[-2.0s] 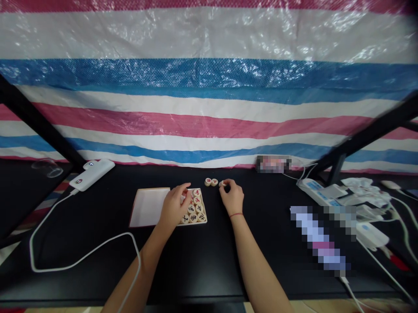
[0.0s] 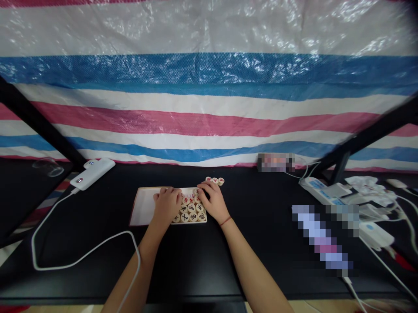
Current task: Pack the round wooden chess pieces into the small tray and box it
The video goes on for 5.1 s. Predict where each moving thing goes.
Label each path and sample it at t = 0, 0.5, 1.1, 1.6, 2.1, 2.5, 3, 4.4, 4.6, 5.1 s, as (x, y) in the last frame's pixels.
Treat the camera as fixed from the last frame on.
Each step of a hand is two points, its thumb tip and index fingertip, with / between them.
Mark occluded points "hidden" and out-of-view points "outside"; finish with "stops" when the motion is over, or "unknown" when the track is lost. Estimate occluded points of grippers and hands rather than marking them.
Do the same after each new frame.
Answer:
round wooden chess piece: hidden hidden hidden hidden (198, 193) (197, 193) (227, 177) hidden hidden hidden
left hand: (179, 194)/(181, 194) (187, 193)/(187, 194) (197, 197)/(201, 190) (195, 196)/(199, 194) (193, 196)/(199, 192) (192, 193)/(199, 190) (184, 189)/(192, 189) (189, 190)/(192, 184) (186, 189)/(190, 186) (173, 188)/(179, 186)
right hand: (201, 189)/(197, 187) (205, 187)/(201, 192) (204, 189)/(199, 191) (202, 194)/(195, 192) (200, 198)/(193, 190) (197, 197)/(193, 189) (227, 179)/(227, 176) (223, 183)/(223, 178) (231, 182)/(231, 179) (225, 182)/(223, 179)

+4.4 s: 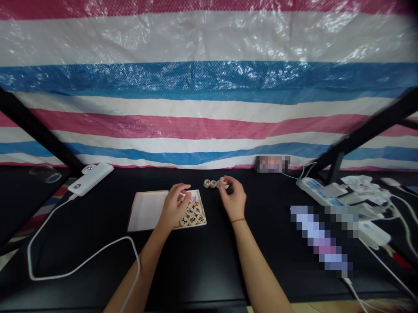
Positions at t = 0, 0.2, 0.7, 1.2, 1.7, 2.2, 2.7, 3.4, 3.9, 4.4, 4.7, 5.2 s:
left hand: (188, 192)/(191, 187) (186, 192)/(189, 188) (172, 191)/(178, 189) (177, 199)/(181, 197) (170, 194)/(176, 196) (175, 193)/(173, 198) (174, 193)/(175, 197) (176, 194)/(176, 198) (177, 195)/(177, 197) (176, 195)/(178, 197) (178, 195)/(179, 195) (174, 192)/(176, 196)
right hand: (222, 185)/(221, 180) (229, 184)/(230, 181) (224, 184)/(222, 181) (202, 197)/(193, 198) (205, 195)/(198, 199) (204, 195)/(196, 200) (198, 195)/(194, 203) (196, 196)/(191, 200) (194, 198)/(187, 203) (189, 203)/(182, 201) (191, 200)/(186, 204) (195, 196)/(191, 196)

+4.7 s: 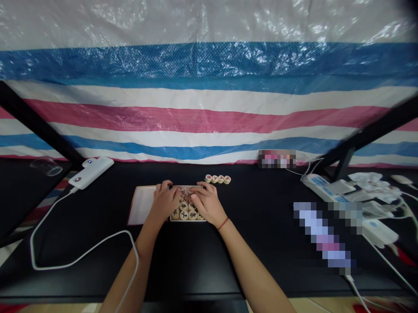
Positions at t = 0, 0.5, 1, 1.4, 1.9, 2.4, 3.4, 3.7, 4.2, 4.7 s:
right hand: (191, 195)/(186, 199) (195, 191)/(191, 191) (196, 190)/(192, 189) (193, 188)/(188, 189) (191, 189)/(187, 191) (193, 188)/(189, 189) (196, 192)/(193, 194) (195, 192)/(192, 194) (195, 191)/(192, 193) (188, 187)/(183, 190)

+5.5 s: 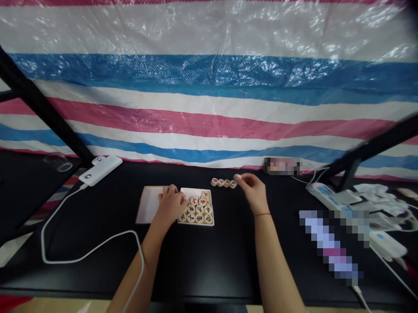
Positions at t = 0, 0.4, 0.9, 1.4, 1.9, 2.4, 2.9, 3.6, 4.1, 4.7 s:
round wooden chess piece: (236, 177) (241, 186) (216, 191) (216, 192) (216, 192) hidden hidden hidden hidden hidden
round wooden chess piece: hidden hidden (184, 203) (199, 198) (218, 189) stops
round wooden chess piece: hidden hidden hidden hidden hidden hidden hidden hidden (194, 201) (201, 192)
left hand: (184, 199)/(184, 201) (184, 200)/(184, 201) (183, 201)/(183, 202) (196, 194)/(195, 192) (181, 191)/(182, 189) (179, 192)/(181, 191) (179, 190)/(181, 184) (186, 194)/(189, 196) (193, 200)/(190, 203) (199, 192)/(197, 190)
right hand: (233, 178)/(236, 179) (241, 183)/(242, 186) (219, 187)/(219, 191) (203, 198)/(199, 193) (216, 192)/(217, 191) (215, 192)/(215, 190) (215, 191)/(215, 189) (213, 192)/(212, 189) (207, 196)/(203, 196) (210, 197)/(209, 189)

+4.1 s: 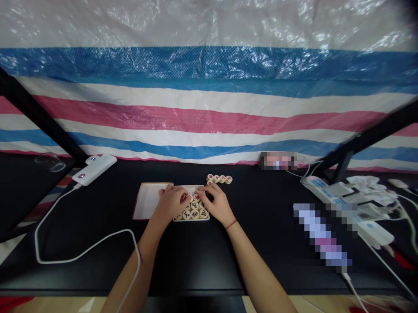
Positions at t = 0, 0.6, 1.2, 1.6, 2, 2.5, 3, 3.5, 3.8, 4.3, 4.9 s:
round wooden chess piece: (198, 191) (203, 188) (216, 189) hidden hidden hidden hidden hidden hidden hidden hidden
round wooden chess piece: (189, 197) (196, 189) (191, 183) (215, 185) stops
round wooden chess piece: hidden hidden hidden hidden hidden hidden hidden hidden (198, 189) (225, 182) (225, 189)
round wooden chess piece: hidden hidden hidden hidden hidden hidden hidden hidden hidden (192, 184) (199, 191)
left hand: (189, 196)/(186, 199) (194, 188)/(193, 187) (192, 189)/(192, 180) (199, 195)/(201, 183) (194, 192)/(197, 182) (192, 192)/(195, 183) (194, 194)/(191, 196) (197, 197)/(194, 198) (196, 190)/(196, 187) (193, 187)/(194, 180) (199, 193)/(198, 190)
right hand: (202, 192)/(199, 192) (205, 192)/(204, 185) (209, 191)/(210, 187) (214, 188)/(212, 182) (218, 191)/(218, 188) (217, 189)/(218, 188) (205, 190)/(202, 194) (204, 189)/(202, 197) (200, 196)/(197, 187) (221, 187)/(222, 183) (203, 198)/(197, 189)

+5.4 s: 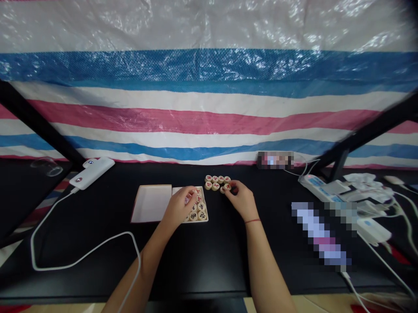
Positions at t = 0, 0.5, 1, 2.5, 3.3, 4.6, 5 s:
round wooden chess piece: hidden hidden hidden (198, 191) (224, 183) hidden hidden
round wooden chess piece: hidden hidden hidden hidden hidden (220, 183) (232, 186)
left hand: (194, 194)/(196, 191) (193, 194)/(196, 191) (190, 194)/(192, 194) (191, 194)/(197, 190) (193, 198)/(195, 199) (197, 195)/(197, 190) (192, 193)/(195, 189)
right hand: (227, 189)/(228, 185) (223, 191)/(224, 189) (221, 187)/(218, 187) (200, 194)/(200, 194) (224, 187)/(223, 186) (219, 187)/(219, 180) (230, 189)/(231, 186)

